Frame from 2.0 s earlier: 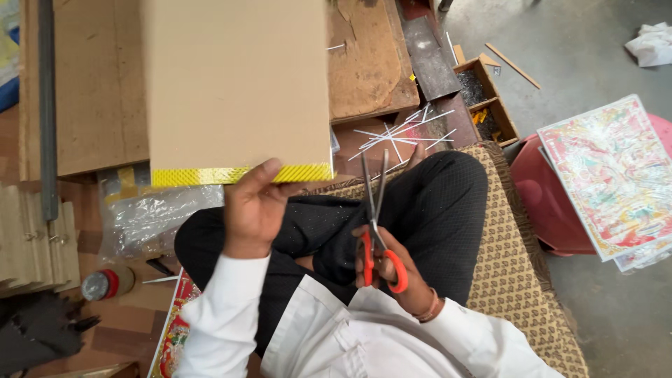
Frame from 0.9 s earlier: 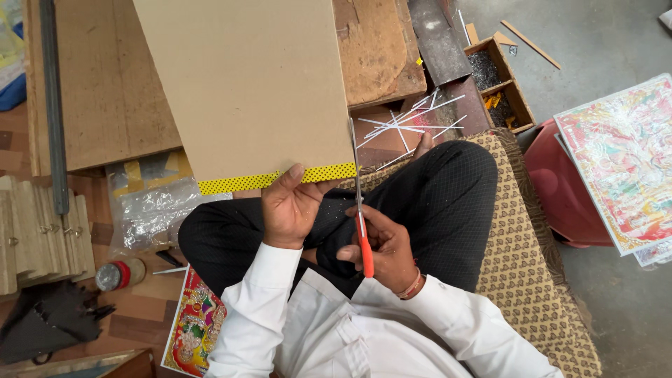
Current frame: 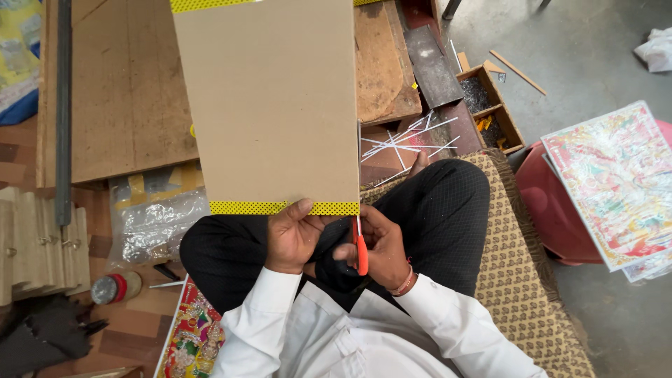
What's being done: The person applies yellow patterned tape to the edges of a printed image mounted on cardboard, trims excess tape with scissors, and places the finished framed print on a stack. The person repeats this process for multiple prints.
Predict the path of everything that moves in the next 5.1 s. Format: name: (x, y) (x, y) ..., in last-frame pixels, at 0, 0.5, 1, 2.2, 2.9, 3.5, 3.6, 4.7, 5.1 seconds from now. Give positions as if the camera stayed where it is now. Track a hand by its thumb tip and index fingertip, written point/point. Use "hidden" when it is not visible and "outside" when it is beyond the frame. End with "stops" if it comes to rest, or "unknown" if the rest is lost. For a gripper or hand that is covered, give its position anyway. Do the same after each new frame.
cardboard-mounted deity print with yellow tape edges: (271, 107) (292, 117) (305, 123) (287, 149) (333, 109) (310, 93) (310, 99) (292, 101) (292, 101)
orange-handled scissors: (359, 226) (368, 202) (368, 185) (454, 194) (506, 297) stops
roll of yellow patterned tape: (193, 130) (193, 130) (193, 130) (193, 130) (193, 130) (205, 125) (201, 124) (312, 169) (270, 174)
left hand: (304, 201)/(318, 180) (310, 218)/(323, 194) (312, 228)/(321, 200) (282, 236)/(285, 209) (351, 162)/(336, 141) (214, 137)/(204, 126) (207, 130)/(199, 122) (326, 178)/(316, 172) (290, 178)/(278, 172)
right hand: (336, 250)/(342, 209) (343, 223)/(351, 191) (348, 205)/(355, 161) (441, 189)/(457, 171) (380, 190)/(392, 151) (360, 112)/(357, 110) (359, 123)/(358, 124) (334, 162)/(333, 160) (373, 134)/(377, 139)

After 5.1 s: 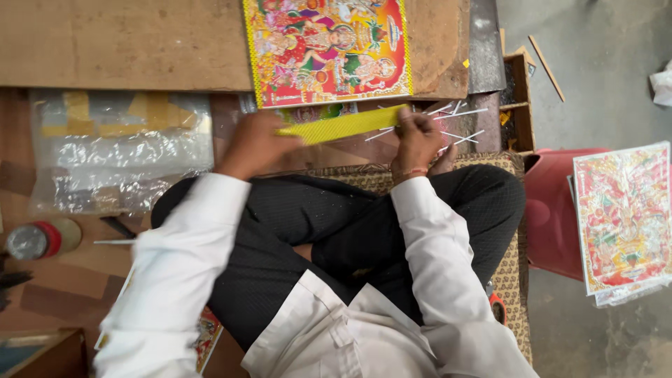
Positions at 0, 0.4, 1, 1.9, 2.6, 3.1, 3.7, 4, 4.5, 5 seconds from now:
orange-handled scissors: (495, 302) (495, 302) (495, 302) (495, 302) (495, 302) (495, 302) (495, 302) (495, 302) (495, 302) (480, 292)
roll of yellow patterned tape: (275, 134) (241, 127) (245, 124) (247, 114) hidden hidden hidden hidden (266, 143) (266, 130)
left hand: (299, 143)/(283, 132) (263, 129)/(237, 121) (262, 120)/(253, 112) (267, 111)/(257, 107) (265, 112)/(259, 110) (266, 108)/(263, 106) (261, 109)/(260, 108) (261, 105)/(260, 105) (275, 122)/(275, 119) (276, 120)/(269, 105)
right hand: (401, 109)/(403, 117) (415, 104)/(416, 111) (416, 100)/(415, 107) (420, 94)/(422, 103) (419, 95)/(429, 96) (318, 129)/(309, 96) (382, 123)/(406, 85) (421, 84)/(426, 69) (512, 198)/(526, 190) (474, 307)/(489, 298)

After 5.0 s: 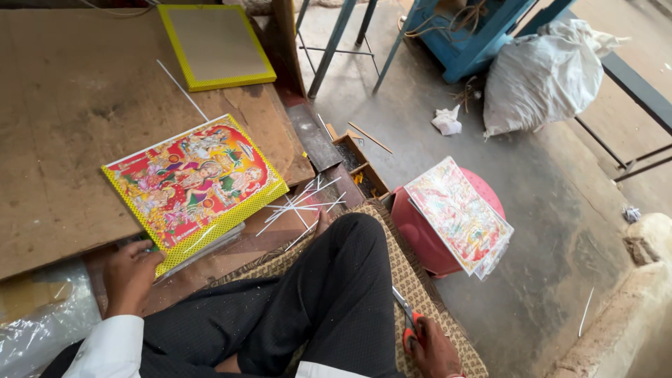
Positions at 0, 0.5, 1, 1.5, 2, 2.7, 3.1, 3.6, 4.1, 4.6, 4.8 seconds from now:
cardboard-mounted deity print with yellow tape edges: (196, 187) (196, 187) (196, 187) (196, 187) (196, 187) (203, 181) (256, 165) (222, 162) (184, 155) (186, 159) (186, 162)
orange-handled scissors: (410, 319) (412, 299) (217, 306) (222, 297) (231, 313) (409, 336) stops
roll of yellow patterned tape: (153, 265) (171, 270) (167, 275) (170, 274) (165, 256) (42, 232) stops
left hand: (163, 252)/(152, 243) (184, 245)/(172, 223) (185, 254)/(178, 223) (187, 254)/(180, 223) (170, 254)/(165, 225) (174, 224)/(169, 234) (258, 215)/(271, 217) (160, 162)/(131, 137) (82, 150)/(86, 148) (78, 148)/(78, 177) (78, 148)/(76, 173)
right hand: (414, 336)/(420, 320) (418, 322)/(412, 299) (231, 311)/(225, 311) (231, 306)/(224, 296) (245, 335)/(237, 311) (416, 339)/(415, 324) (273, 238)/(280, 213) (302, 153)/(300, 136) (267, 115)/(266, 114) (275, 112)/(280, 121) (275, 113)/(280, 122)

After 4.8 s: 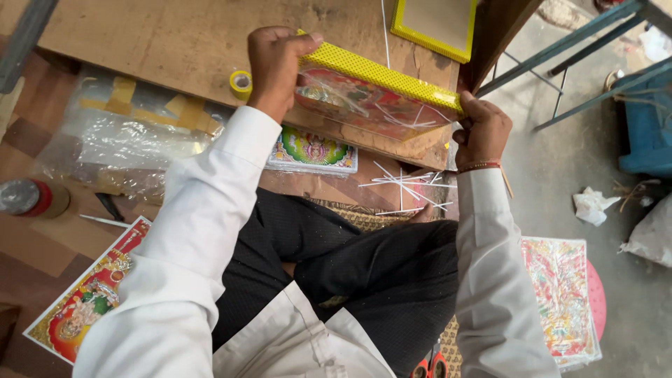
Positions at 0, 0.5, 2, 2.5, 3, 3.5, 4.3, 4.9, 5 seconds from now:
cardboard-mounted deity print with yellow tape edges: (374, 94) (364, 95) (376, 98) (385, 96) (380, 90) (386, 87) (378, 93) (365, 122) (362, 122)
left hand: (314, 35)/(301, 54) (319, 36)/(309, 58) (371, 79)/(376, 78) (365, 70)/(367, 61) (323, 50)/(319, 34) (332, 29)/(302, 15) (307, 34)/(301, 17) (320, 48)/(306, 34) (326, 78)/(305, 52)
right hand: (467, 97)/(465, 108) (391, 73)/(402, 69) (403, 93)/(398, 81) (464, 100)/(465, 93) (467, 94)/(467, 90) (467, 91)/(469, 87) (458, 96)/(467, 82) (427, 133)/(420, 134) (426, 131)/(421, 137)

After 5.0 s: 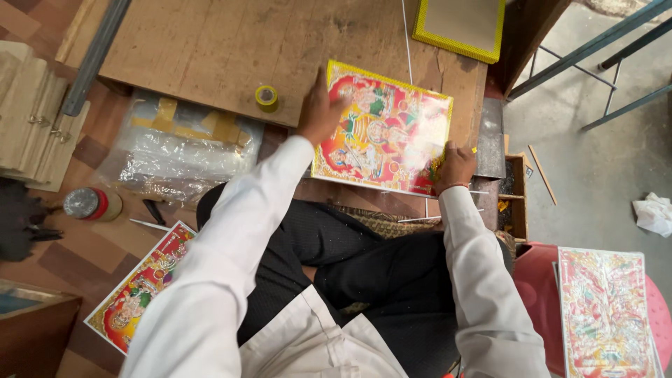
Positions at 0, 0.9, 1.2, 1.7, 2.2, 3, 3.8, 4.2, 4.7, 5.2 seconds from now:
cardboard-mounted deity print with yellow tape edges: (382, 129) (369, 120) (368, 120) (364, 112) (364, 112) (362, 114) stops
roll of yellow patterned tape: (267, 98) (267, 98) (267, 99) (269, 94) (350, 171) (345, 186) (352, 184) (353, 182) (290, 167) (292, 161)
left hand: (345, 88)/(325, 64) (294, 131)/(284, 131) (266, 108)/(259, 90) (278, 107)/(272, 98) (349, 183)/(345, 171) (385, 105)/(379, 59) (361, 157)/(357, 146) (362, 198)/(353, 190) (305, 175)/(284, 176) (307, 168)/(298, 161)
right hand: (451, 136)/(446, 142) (385, 169)/(376, 178) (386, 162)/(382, 168) (358, 177)/(356, 174) (362, 184)/(365, 167) (353, 185)/(355, 184) (363, 182)/(364, 180) (370, 184)/(370, 184) (428, 167)/(427, 173) (432, 169)/(431, 176)

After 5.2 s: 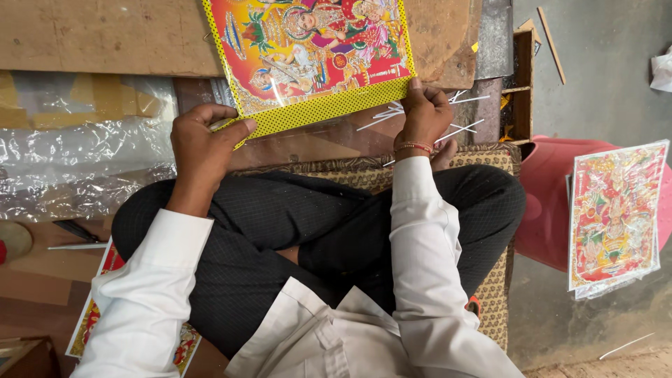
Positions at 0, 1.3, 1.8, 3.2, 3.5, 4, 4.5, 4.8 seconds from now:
orange-handled scissors: (474, 306) (474, 306) (474, 306) (474, 306) (474, 306) (474, 306) (474, 306) (460, 304)
roll of yellow patterned tape: (223, 128) (233, 124) (230, 120) hidden hidden (245, 130) (251, 133) (249, 133)
left hand: (250, 125)/(236, 117) (255, 119)/(240, 115) (251, 111)/(244, 108) (250, 108)/(249, 106) (245, 106)/(246, 108) (252, 105)/(253, 101) (261, 108)/(260, 103) (257, 106)/(258, 104)
right hand: (418, 79)/(417, 88) (422, 70)/(425, 64) (422, 71)/(424, 65) (294, 149)/(292, 100) (372, 121)/(408, 62) (406, 75)/(425, 34) (487, 261)/(494, 252) (446, 316)/(472, 300)

